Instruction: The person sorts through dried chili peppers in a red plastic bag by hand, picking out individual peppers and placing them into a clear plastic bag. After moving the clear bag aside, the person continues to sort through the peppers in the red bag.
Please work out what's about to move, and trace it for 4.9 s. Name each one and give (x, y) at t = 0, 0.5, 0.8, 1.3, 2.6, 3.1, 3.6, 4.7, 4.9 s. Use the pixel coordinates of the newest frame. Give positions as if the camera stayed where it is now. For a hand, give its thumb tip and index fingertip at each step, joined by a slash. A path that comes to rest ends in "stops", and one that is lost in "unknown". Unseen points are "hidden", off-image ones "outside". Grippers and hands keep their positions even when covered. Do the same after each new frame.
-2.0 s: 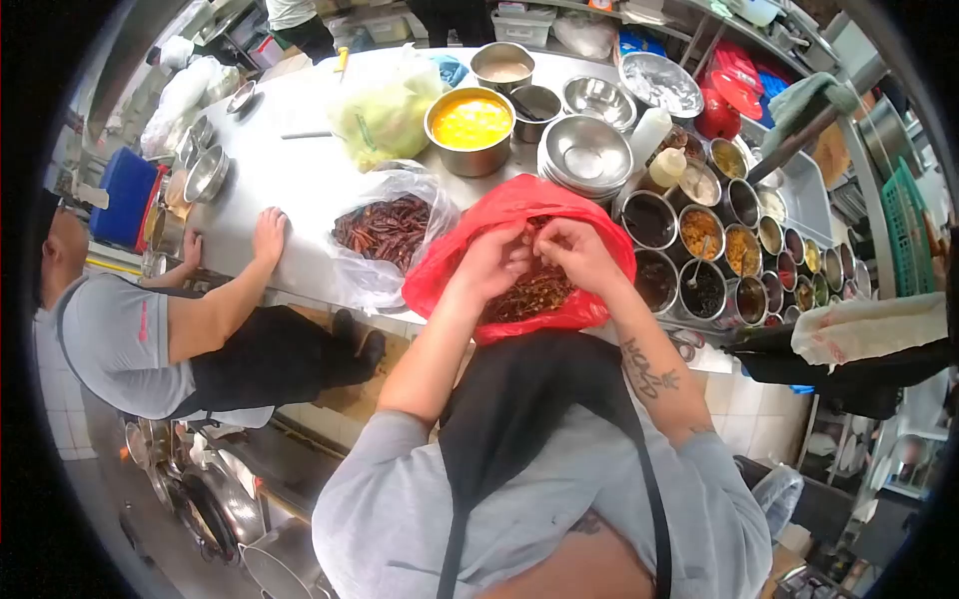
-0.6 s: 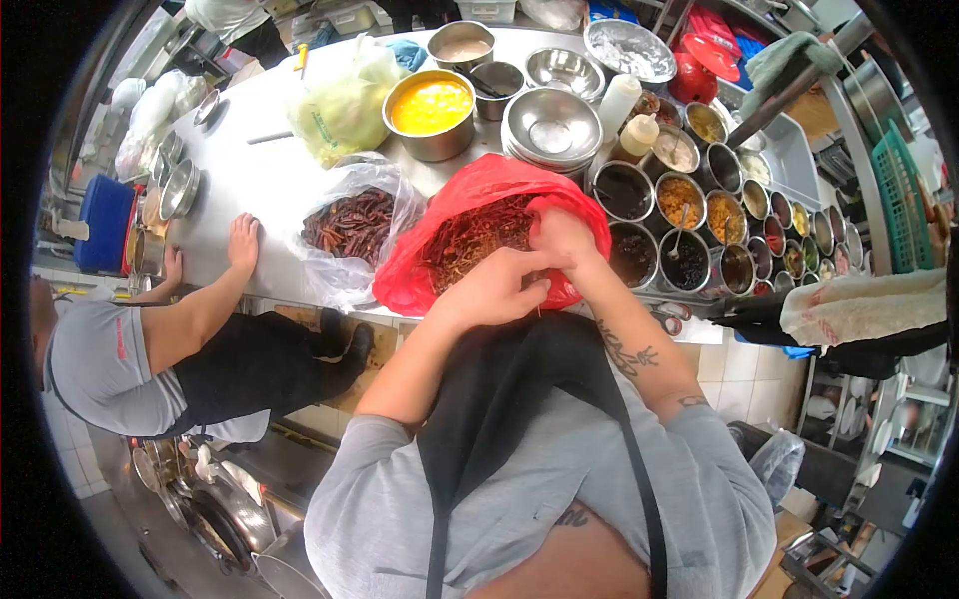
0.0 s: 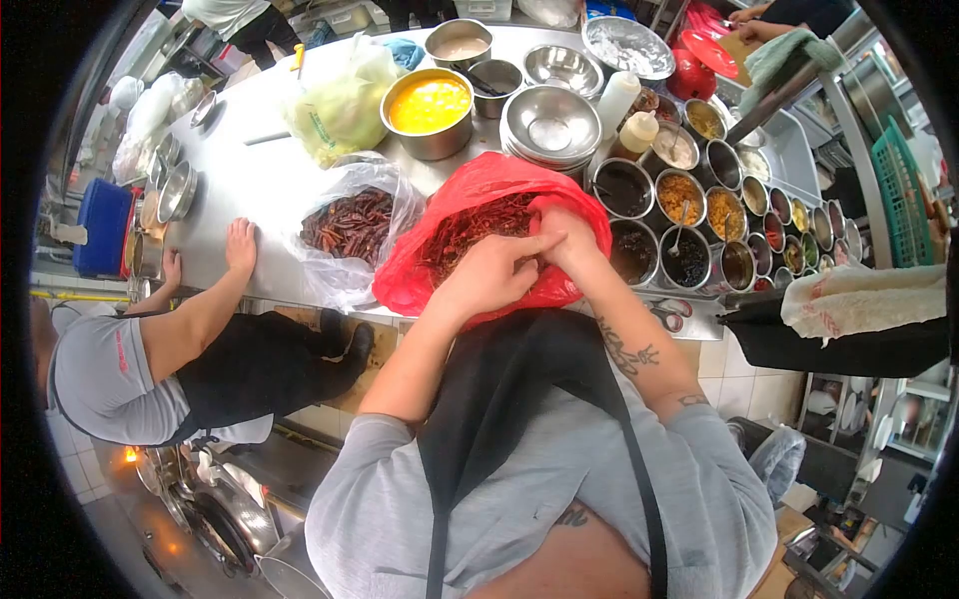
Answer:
handful of dried chili peppers: hidden (497, 218) (483, 220) (500, 238) (505, 238) (497, 231) (503, 228) (473, 236) (487, 233)
left hand: (530, 268)/(560, 236) (507, 220)/(506, 213) (500, 226)/(493, 224) (518, 245)/(512, 240) (487, 214)/(507, 221) (488, 213)/(497, 219) (489, 206)/(501, 214) (480, 212)/(484, 216) (505, 240)/(505, 233)
right hand: (534, 225)/(531, 210) (519, 215)/(515, 214) (533, 237)/(535, 229) (514, 225)/(516, 222) (520, 229)/(519, 228) (510, 231)/(510, 229) (515, 218)/(515, 218) (534, 238)/(529, 228) (533, 248)/(529, 240)

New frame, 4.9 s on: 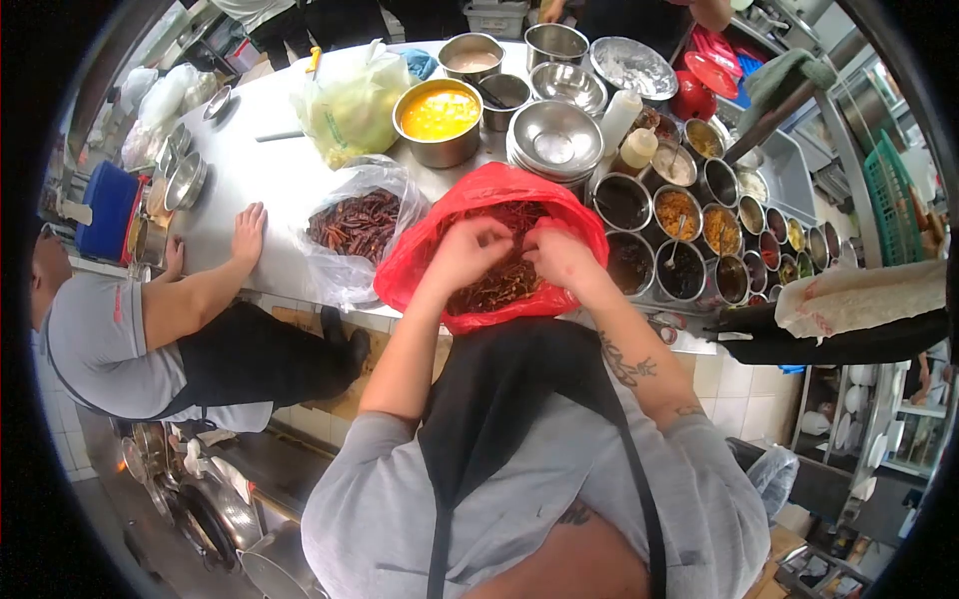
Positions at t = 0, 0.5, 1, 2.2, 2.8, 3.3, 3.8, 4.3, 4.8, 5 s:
handful of dried chili peppers: (490, 238) (489, 231) (481, 245) (516, 234) (478, 234) (497, 237) (516, 249) (507, 243) (514, 242) (518, 244)
left hand: (507, 245)/(507, 239) (507, 223)/(505, 232) (485, 220)/(492, 223) (519, 233)/(521, 233) (495, 233)/(496, 230) (512, 240)/(510, 228) (522, 255)/(520, 243) stops
right hand: (533, 255)/(529, 248) (515, 240)/(514, 233) (525, 249)/(523, 241) (539, 251)/(530, 234) (537, 252)/(535, 238) (533, 235)/(530, 229) (536, 247)/(532, 244) (525, 246)/(524, 243) stops

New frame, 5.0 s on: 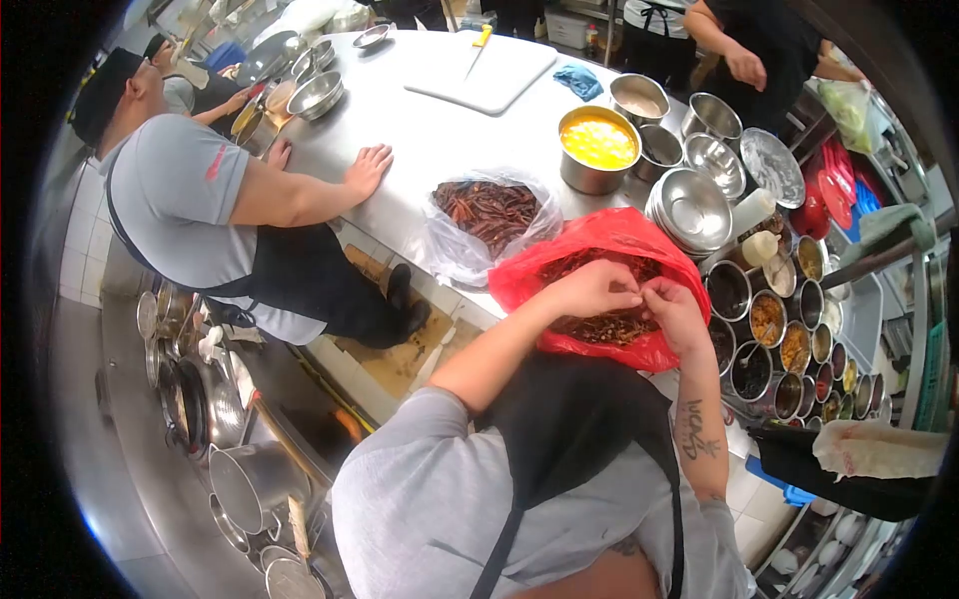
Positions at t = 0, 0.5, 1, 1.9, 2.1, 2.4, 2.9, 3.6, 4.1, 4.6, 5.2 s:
handful of dried chili peppers: (637, 294) (629, 283) (601, 276) (613, 272) (611, 268) (618, 284) (594, 271) (622, 291) (618, 283) (595, 268) (602, 271)
left hand: (637, 299)/(633, 295) (631, 286)/(630, 293) (614, 257)/(612, 269) (631, 271)/(628, 275) (631, 268)/(627, 275) (622, 259)/(625, 272) (611, 255)/(605, 266) (634, 304)/(636, 290) (630, 290)/(625, 290) (617, 271)/(609, 279) (620, 278)/(613, 280)
right hand: (645, 292)/(639, 296) (637, 292)/(635, 290) (650, 313)/(647, 302) (635, 288)/(631, 273) (636, 290)/(634, 283) (637, 288)/(637, 287) (645, 317)/(642, 309) (640, 291)/(641, 288) (641, 294)/(639, 287) (631, 310)/(634, 285) (637, 278)/(639, 274)

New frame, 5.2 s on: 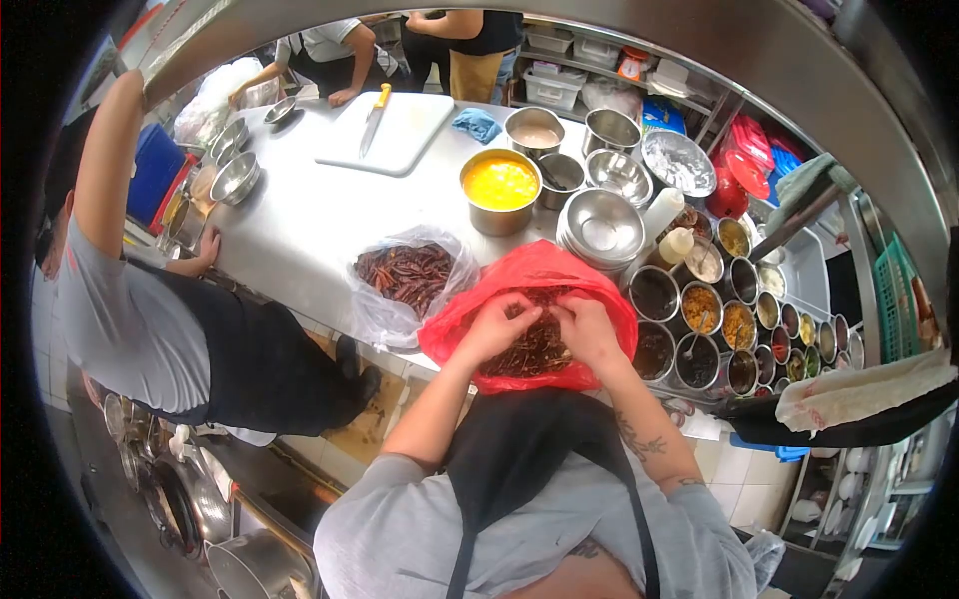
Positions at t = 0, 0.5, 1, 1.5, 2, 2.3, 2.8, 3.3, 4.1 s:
handful of dried chili peppers: (521, 310) (520, 306) (519, 303) (518, 299) (541, 317) (546, 320) (507, 314) (540, 313) (537, 309)
pile of dried chilies and stems: (532, 341) (537, 331) (550, 329) (536, 341) stops
left hand: (540, 312)/(535, 315) (529, 355)/(528, 317) (538, 322)/(541, 296) (540, 304)/(536, 300) (548, 321)/(547, 309) (549, 326)/(548, 320) (517, 288)/(516, 303) (550, 320)/(549, 309) (540, 320)/(534, 308)
right hand: (555, 308)/(557, 303) (548, 360)/(549, 301) (568, 317)/(564, 294) (560, 305)/(561, 301) (558, 313)/(557, 312) (561, 318)/(559, 319) (567, 325)/(567, 312) (556, 314)/(556, 312) (562, 312)/(561, 305)

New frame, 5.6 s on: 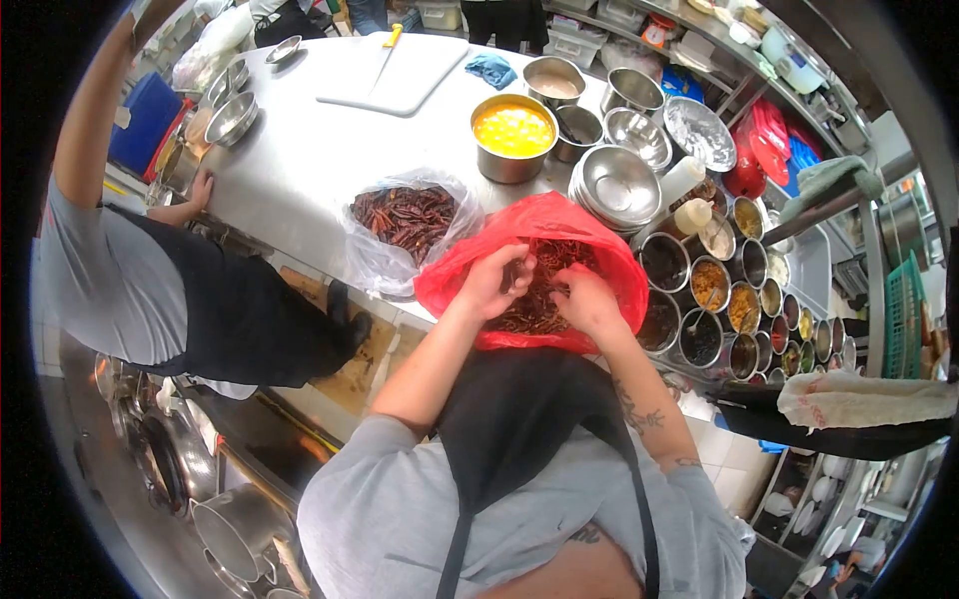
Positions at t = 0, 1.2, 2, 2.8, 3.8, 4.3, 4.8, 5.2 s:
handful of dried chili peppers: (511, 274) (535, 286) (398, 204) hidden hidden hidden hidden hidden
left hand: (521, 246)/(523, 257) (544, 259)/(545, 272) (416, 218)/(414, 199) (338, 238)/(331, 233) (335, 243)/(329, 240) stops
right hand: (554, 296)/(557, 281) (544, 286)/(545, 279) (556, 283)/(557, 280) (624, 257)/(621, 253) (224, 92)/(315, 34) unknown

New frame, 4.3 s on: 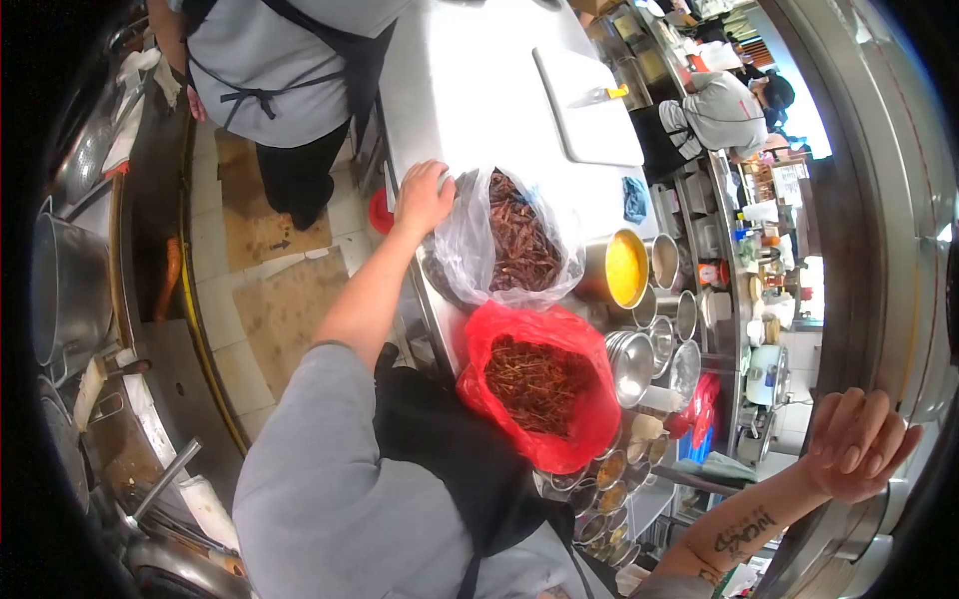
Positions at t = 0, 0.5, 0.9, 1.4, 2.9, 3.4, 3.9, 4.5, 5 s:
pile of dried chilies and stems: (536, 385) (536, 385) (536, 385) (536, 385) (536, 385) (536, 385) (541, 402) (552, 392) (561, 389)
left hand: (450, 180)/(445, 170) (449, 180)/(444, 171) (447, 180)/(443, 172) (448, 184)/(444, 172) (446, 181)/(444, 169) (558, 411)/(574, 402) (566, 368)/(568, 361) (538, 391)/(553, 364) (568, 357)/(573, 349)
right hand: (921, 416)/(857, 480) (916, 456)/(877, 510) (919, 462)/(897, 488) unknown

